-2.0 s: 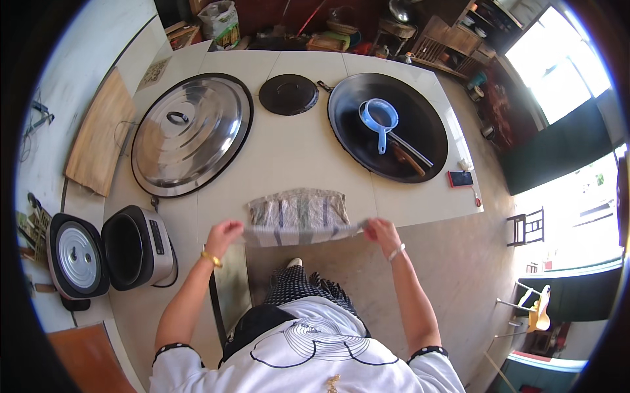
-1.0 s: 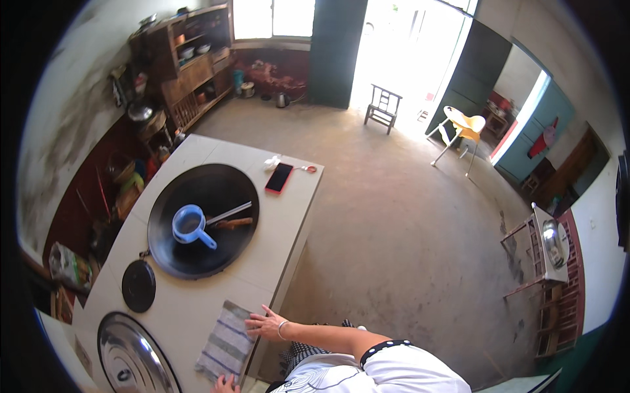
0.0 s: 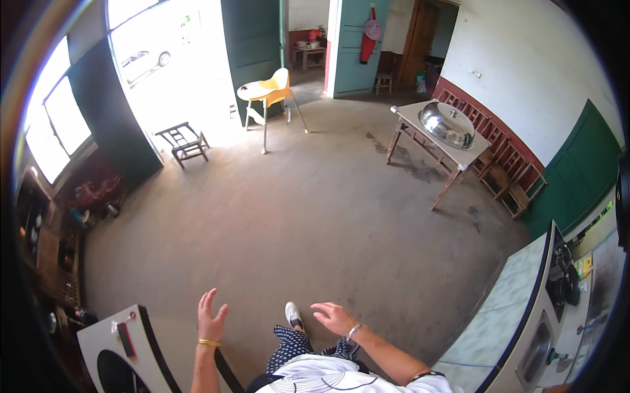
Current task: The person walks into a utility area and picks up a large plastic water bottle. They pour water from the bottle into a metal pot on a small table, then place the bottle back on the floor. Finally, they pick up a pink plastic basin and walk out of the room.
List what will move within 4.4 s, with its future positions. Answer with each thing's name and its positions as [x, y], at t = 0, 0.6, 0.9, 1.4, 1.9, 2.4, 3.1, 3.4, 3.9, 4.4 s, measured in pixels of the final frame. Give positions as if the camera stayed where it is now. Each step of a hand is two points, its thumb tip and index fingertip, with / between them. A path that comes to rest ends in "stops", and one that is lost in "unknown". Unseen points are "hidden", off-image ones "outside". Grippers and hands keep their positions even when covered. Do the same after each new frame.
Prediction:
left hand: [228, 309]/[218, 290] [292, 169]/[290, 154] [318, 131]/[314, 124] [301, 108]/[295, 106] [312, 76]/[316, 71] [314, 62]/[314, 63] [308, 49]/[308, 50] [308, 44]/[308, 45] [296, 42]/[295, 42] [285, 37]/[284, 32]
right hand: [317, 313]/[314, 304] [352, 197]/[353, 190] [367, 149]/[368, 144] [340, 100]/[338, 97] [345, 78]/[344, 77] [335, 59]/[334, 57] [326, 51]/[325, 51] [321, 51]/[321, 51] [306, 39]/[304, 39] [304, 36]/[303, 36]

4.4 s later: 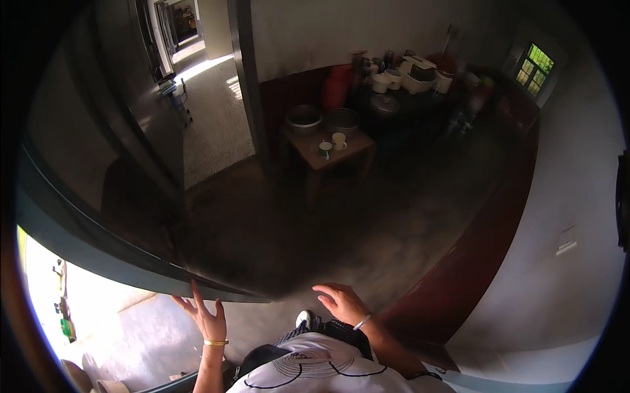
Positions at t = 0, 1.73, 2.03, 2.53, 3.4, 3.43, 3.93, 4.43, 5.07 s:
left hand: [214, 302]/[192, 282] [272, 142]/[271, 132] [327, 139]/[324, 131] [391, 136]/[387, 130] [442, 124]/[439, 117] [446, 123]/[443, 117] [469, 120]/[467, 115] [486, 108]/[486, 107] [494, 105]/[492, 104]
right hand: [320, 298]/[316, 288] [328, 140]/[327, 135] [374, 144]/[374, 139] [432, 147]/[430, 144] [471, 133]/[469, 131] [474, 132]/[472, 130] [490, 132]/[488, 131] [498, 124]/[497, 124] [504, 113]/[503, 113]

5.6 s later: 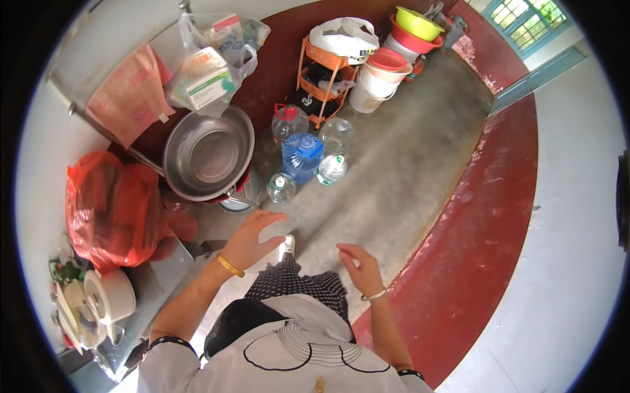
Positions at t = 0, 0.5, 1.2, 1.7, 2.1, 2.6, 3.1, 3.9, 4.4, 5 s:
white bottle cap: [280, 182] [280, 182] [280, 182] [278, 181] [275, 190] [273, 192] [275, 188] [241, 222] [166, 264] hidden
left hand: [281, 244]/[284, 221] [340, 149]/[326, 140] [278, 182]/[268, 171] [244, 215]/[229, 208] [281, 199]/[274, 199] [289, 211]/[284, 213] [298, 214]/[292, 215] [277, 227]/[271, 227] [238, 245]/[233, 245] [286, 229]/[282, 229]
right hand: [343, 255]/[340, 248] [346, 163]/[342, 157] [302, 188]/[299, 186] [280, 185]/[280, 176] [275, 193]/[273, 184] [277, 196]/[268, 190] [284, 189]/[274, 190] [248, 226]/[233, 219] [175, 268]/[159, 263] [269, 177]/[273, 181]

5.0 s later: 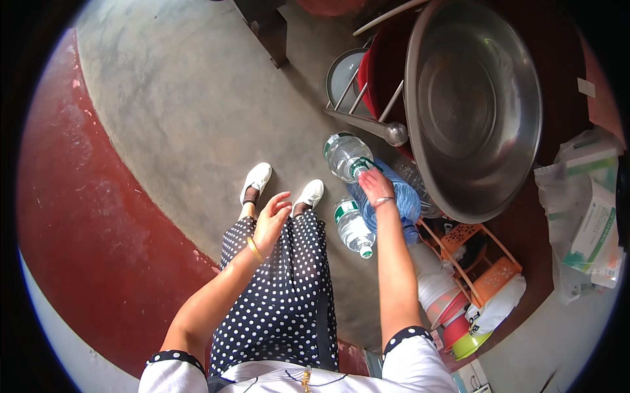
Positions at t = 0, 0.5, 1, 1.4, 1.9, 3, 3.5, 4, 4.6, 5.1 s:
large clear water bottle with green label and handle: [348, 157] [341, 158] [332, 165] [291, 205] [194, 239] hidden hidden hidden hidden hidden
left hand: [290, 208]/[289, 193] [308, 201]/[308, 189] [322, 176]/[321, 170] [260, 195]/[263, 190] [184, 210]/[201, 203] unknown
right hand: [374, 168]/[364, 169] [386, 167]/[377, 171] [359, 181]/[356, 190] [285, 261]/[292, 266] [117, 358]/[117, 353] unknown

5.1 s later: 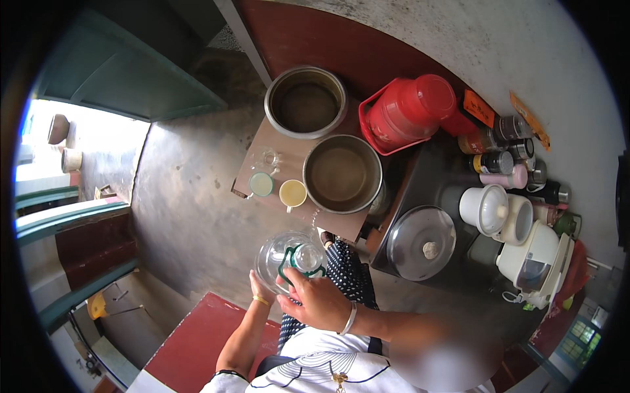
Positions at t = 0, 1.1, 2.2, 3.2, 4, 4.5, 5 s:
large clear water bottle with green label and handle: [287, 262] [250, 338] [289, 245] [293, 247] stops
right hand: [280, 299]/[284, 280] [304, 375]/[297, 356] [309, 238]/[310, 227] [313, 233]/[314, 223] stops

